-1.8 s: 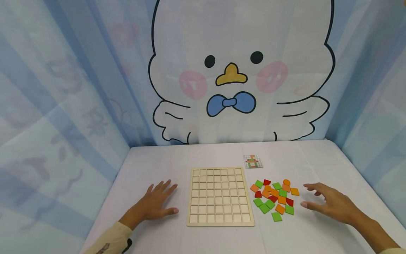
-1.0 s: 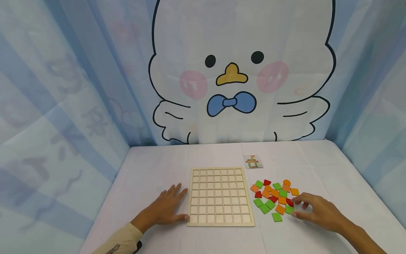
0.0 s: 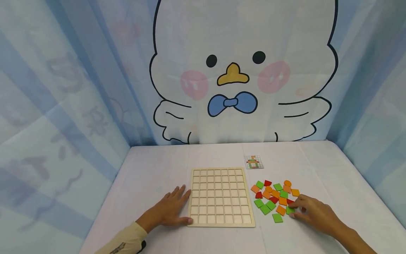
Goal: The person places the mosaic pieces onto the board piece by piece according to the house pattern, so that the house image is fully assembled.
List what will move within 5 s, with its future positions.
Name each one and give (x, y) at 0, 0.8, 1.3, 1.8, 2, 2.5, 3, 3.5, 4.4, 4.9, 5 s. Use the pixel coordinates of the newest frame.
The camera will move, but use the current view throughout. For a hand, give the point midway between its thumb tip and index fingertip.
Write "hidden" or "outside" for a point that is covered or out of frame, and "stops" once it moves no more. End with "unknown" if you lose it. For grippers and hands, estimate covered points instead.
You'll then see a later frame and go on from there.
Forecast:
green square tile: (290, 210) (290, 210) (290, 211) (292, 211) (292, 211) (286, 209) (275, 206) (265, 205) (258, 206) (251, 207) (249, 207)
right hand: (289, 212) (289, 211) (289, 212) (289, 211) (288, 211) (282, 210) (273, 206) (264, 205) (256, 206) (250, 206) (248, 206)

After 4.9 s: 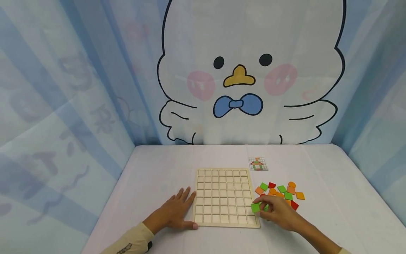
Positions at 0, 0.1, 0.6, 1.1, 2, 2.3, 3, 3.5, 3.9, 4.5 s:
green square tile: (256, 208) (254, 208) (248, 207) (236, 207) (217, 213) (212, 216) (209, 217) stops
right hand: (254, 208) (253, 207) (248, 206) (237, 206) (220, 213) (214, 215) (211, 218) stops

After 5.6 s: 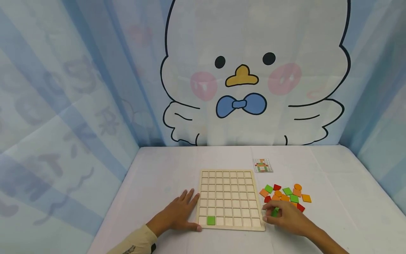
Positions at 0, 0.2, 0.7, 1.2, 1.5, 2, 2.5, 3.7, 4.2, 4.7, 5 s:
green square tile: hidden hidden (287, 221) (287, 222) (287, 222) (288, 221) (282, 216) (252, 216) (242, 214) (231, 207) (225, 207)
right hand: (262, 214) (275, 217) (282, 222) (282, 223) (282, 223) (281, 222) (274, 219) (249, 217) (241, 214) (231, 207) (226, 207)

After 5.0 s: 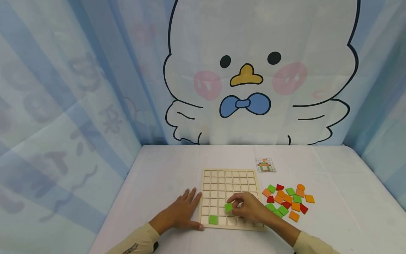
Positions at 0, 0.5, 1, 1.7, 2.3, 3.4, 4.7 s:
green square tile: (228, 207) (224, 207) (221, 209) (218, 209) (214, 210) stops
right hand: (229, 207) (224, 207) (222, 208) (218, 208) (215, 211) stops

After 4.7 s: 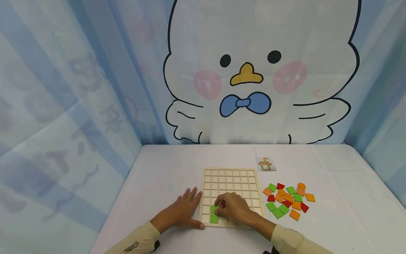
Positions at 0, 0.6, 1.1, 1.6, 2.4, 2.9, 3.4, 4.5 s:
right hand: (216, 209) (222, 204) (250, 202) (271, 208) (275, 214) stops

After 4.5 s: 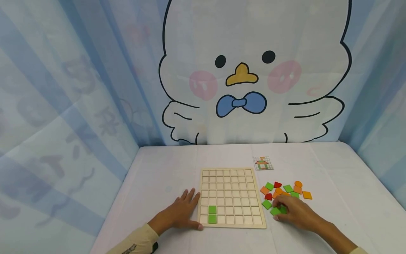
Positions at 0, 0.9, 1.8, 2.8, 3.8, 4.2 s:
green square tile: (275, 211) (270, 205) (257, 201) (236, 196) (219, 199) (215, 200)
right hand: (272, 213) (266, 205) (256, 201) (237, 196) (220, 198) (215, 200)

